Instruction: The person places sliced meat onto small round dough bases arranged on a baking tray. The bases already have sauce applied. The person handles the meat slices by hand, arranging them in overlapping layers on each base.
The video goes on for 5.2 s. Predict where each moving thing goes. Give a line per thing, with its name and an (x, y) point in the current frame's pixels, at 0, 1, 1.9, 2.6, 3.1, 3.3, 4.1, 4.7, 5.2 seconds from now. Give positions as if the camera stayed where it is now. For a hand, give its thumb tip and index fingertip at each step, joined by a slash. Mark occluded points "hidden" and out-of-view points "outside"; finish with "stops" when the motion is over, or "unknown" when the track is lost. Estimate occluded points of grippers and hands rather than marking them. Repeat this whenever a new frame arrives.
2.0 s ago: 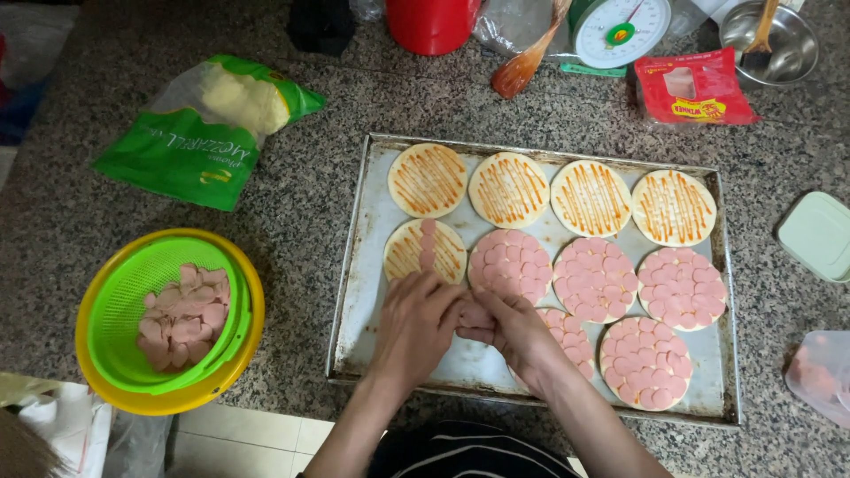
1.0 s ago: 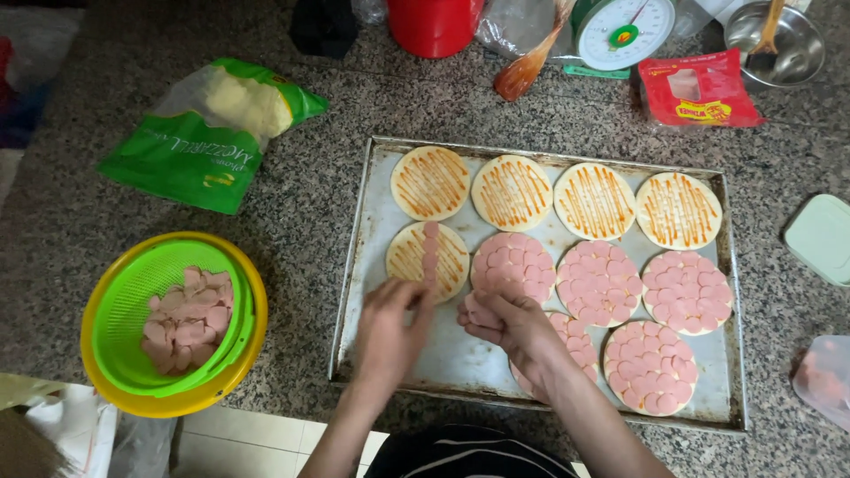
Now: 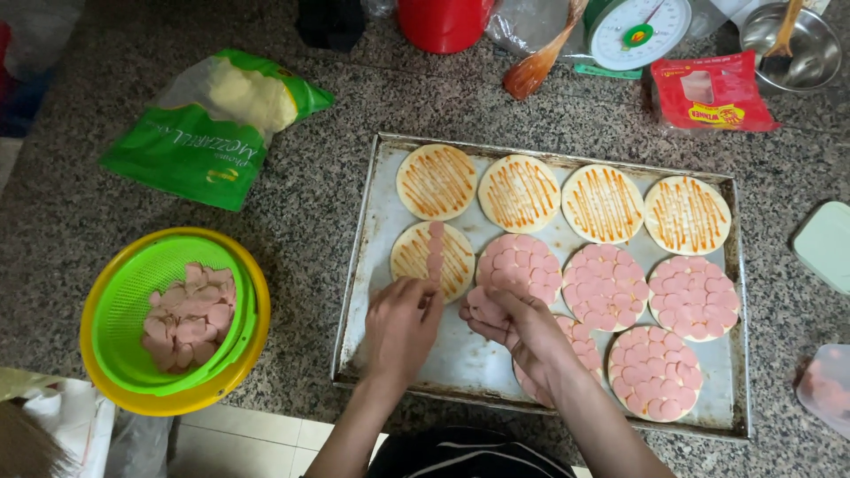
handful of pink meat slices: (485, 307) (469, 255) (459, 261) (461, 264) (467, 265) (468, 273) (519, 288) (487, 245) (478, 290)
round pink meat slice: hidden hidden hidden hidden hidden hidden hidden (294, 338) (359, 281)
left hand: (441, 295)/(436, 298) (424, 226)/(417, 234) (448, 238)/(440, 234) (409, 230)/(397, 243) (447, 247)/(441, 252) (454, 258)/(452, 256) (503, 284)/(502, 285) (283, 345)/(305, 346) (361, 288)/(360, 296)
right hand: (487, 287)/(473, 289) (469, 240)/(464, 247) (450, 251)/(448, 248) (460, 256)/(453, 249) (460, 258)/(454, 255) (466, 260)/(463, 261) (514, 264)/(506, 265) (484, 226)/(483, 225) (477, 288)/(476, 282)

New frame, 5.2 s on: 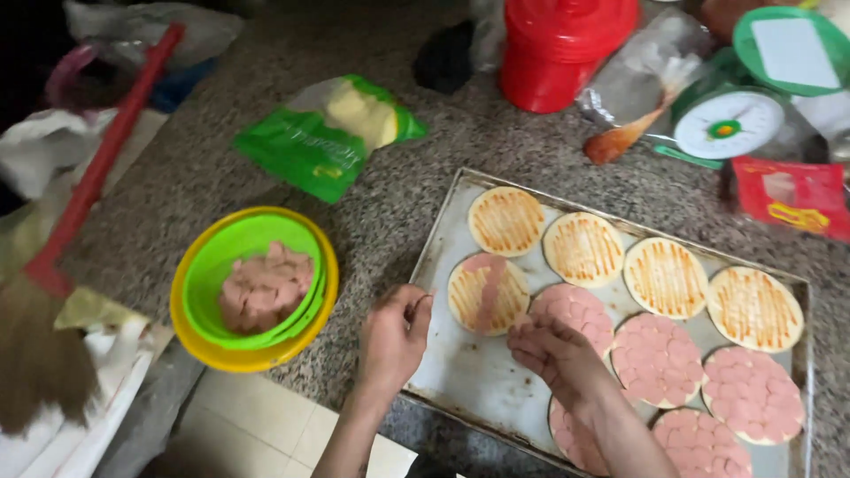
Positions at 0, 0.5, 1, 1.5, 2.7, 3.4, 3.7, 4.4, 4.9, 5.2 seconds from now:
handful of pink meat slices: (529, 332) (523, 317) (519, 309) (509, 312) (502, 317) (510, 328) (504, 327) (505, 321) (502, 324) (506, 331)
round pink meat slice: (426, 293) (459, 272) (461, 269) (464, 269) (464, 269) hidden hidden hidden hidden hidden
left hand: (428, 300)/(423, 307) (465, 279)/(466, 278) (458, 271)/(448, 288) (468, 266)/(464, 277) (457, 284)/(445, 302) (503, 316)/(499, 309) (495, 306)/(488, 311) (459, 302)/(454, 301) (461, 303)/(448, 310) (499, 313)/(491, 315)
right hand: (529, 330)/(528, 324) (520, 309)/(521, 305) (517, 298)/(518, 300) (512, 304)/(506, 297) (505, 309)/(495, 310) (507, 302)/(495, 302) (503, 305)/(490, 302) (514, 311)/(503, 306) (511, 311)/(502, 313) (508, 307)/(496, 314)

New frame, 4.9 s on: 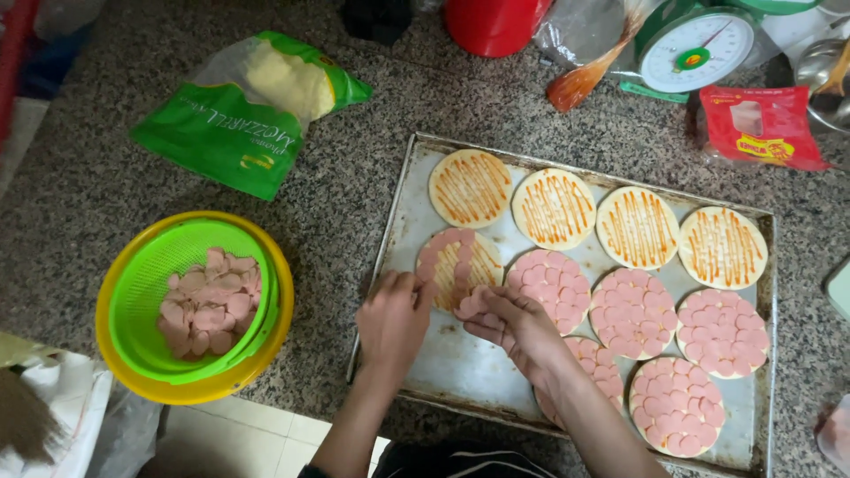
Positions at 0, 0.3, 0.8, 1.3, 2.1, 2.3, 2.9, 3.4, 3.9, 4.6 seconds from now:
handful of pink meat slices: (477, 307) (482, 312) (481, 316) (480, 311) (496, 308) (494, 307) (496, 303) (499, 295) (503, 288) (500, 280)
left hand: (431, 287)/(418, 297) (473, 299)/(464, 301) (469, 300)/(462, 305) (466, 301)/(471, 292) (446, 300)/(440, 302) (441, 301)/(434, 306) (481, 297)/(469, 300) (485, 310)/(482, 315) (461, 255)/(459, 251) (477, 255)/(470, 267)
right hand: (484, 292)/(475, 294) (480, 287)/(469, 295) (481, 291)/(477, 298) (486, 287)/(474, 294) (485, 301)/(491, 296) (488, 297)/(487, 295) (498, 279)/(493, 283) (497, 287)/(501, 282) (505, 278)/(512, 278) (511, 265)/(516, 271)

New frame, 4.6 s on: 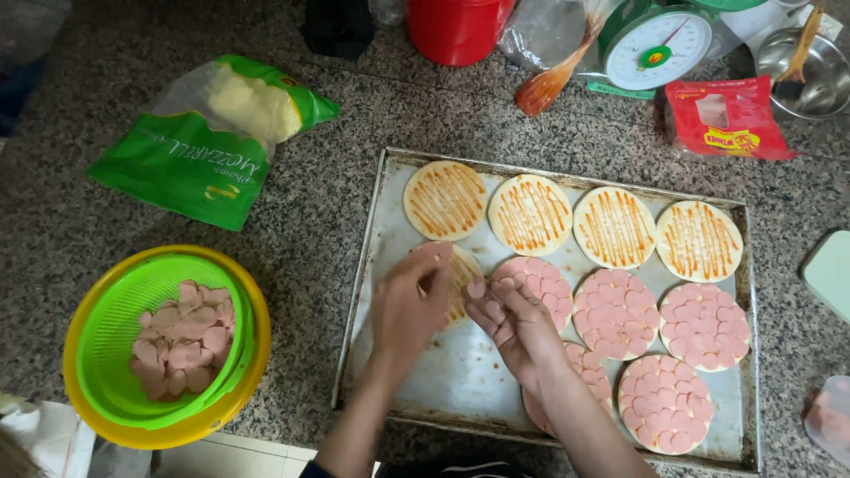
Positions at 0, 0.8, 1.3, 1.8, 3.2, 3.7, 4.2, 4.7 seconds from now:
handful of pink meat slices: (482, 295) (486, 305) (482, 308) (474, 309) (476, 314) hidden hidden hidden
left hand: (456, 273)/(451, 285) (430, 285)/(435, 278) (429, 282)/(424, 287) (462, 293)/(458, 297) (435, 294)/(422, 314) (454, 307)/(447, 306) (426, 279)/(424, 272) (438, 277)/(431, 275)
right hand: (492, 279)/(497, 285) (490, 302)/(487, 296) (488, 301)/(486, 291) (474, 309)/(468, 301) (476, 307)/(472, 303) (465, 298)/(451, 311) (490, 289)/(469, 307) (519, 271)/(475, 273)

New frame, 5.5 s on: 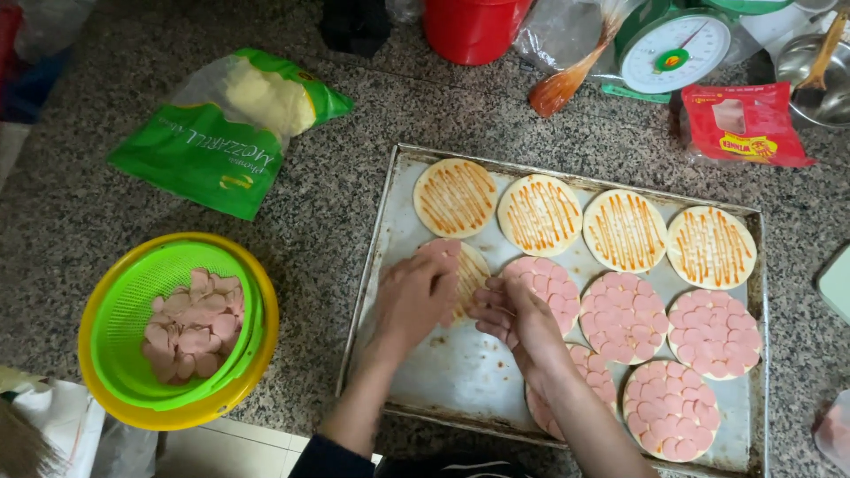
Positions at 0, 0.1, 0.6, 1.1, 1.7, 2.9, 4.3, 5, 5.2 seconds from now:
small bunch of pink meat slices: hidden hidden hidden hidden outside outside (518, 323) (498, 319) (500, 322)
left hand: (456, 282)/(453, 283) (448, 274)/(444, 282) (488, 303)/(486, 285) (606, 344)/(605, 298) outside outside (420, 297)/(427, 291) (435, 290)/(434, 290) (491, 316)/(496, 299)
right hand: (514, 279)/(488, 283) (514, 280)/(488, 284) (502, 282)/(481, 286) (629, 333)/(554, 305) outside outside (517, 320)/(505, 322) (498, 320)/(489, 323) (497, 322)/(496, 338)

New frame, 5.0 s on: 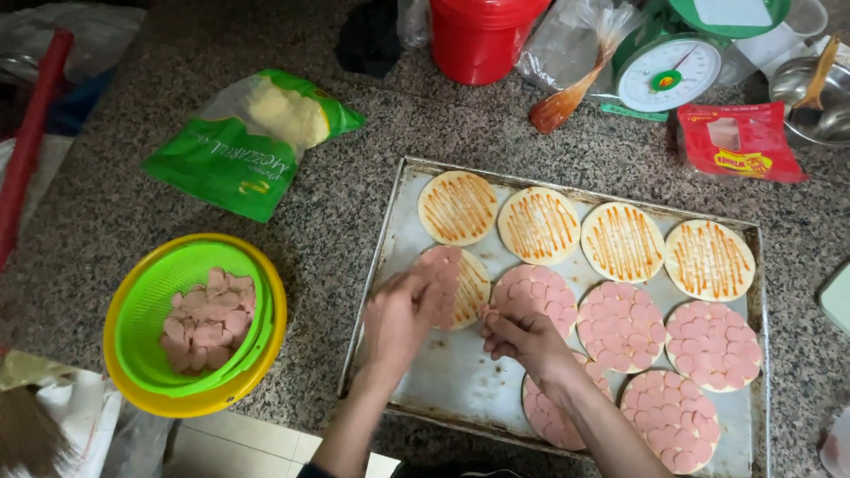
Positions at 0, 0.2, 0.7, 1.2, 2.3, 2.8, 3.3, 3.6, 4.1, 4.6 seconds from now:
small bunch of pink meat slices: (491, 317) (492, 319) (508, 314) (522, 306) (509, 302) (521, 301) (516, 302) (505, 312) hidden hidden
left hand: (431, 287)/(430, 288) (481, 310)/(487, 296) (486, 297)/(484, 299) (483, 265)/(481, 266) (507, 300)/(499, 300) (481, 273)/(478, 278) (481, 267)/(472, 275) (503, 305)/(504, 294) (474, 280)/(474, 289) (476, 281)/(477, 298)
right hand: (491, 318)/(483, 321) (489, 318)/(488, 333) (506, 309)/(498, 314) (522, 298)/(512, 304) (517, 293)/(511, 300) (525, 297)/(514, 293) (528, 298)/(514, 303) (513, 301)/(501, 304) (533, 309)/(521, 319) (533, 308)/(525, 318)

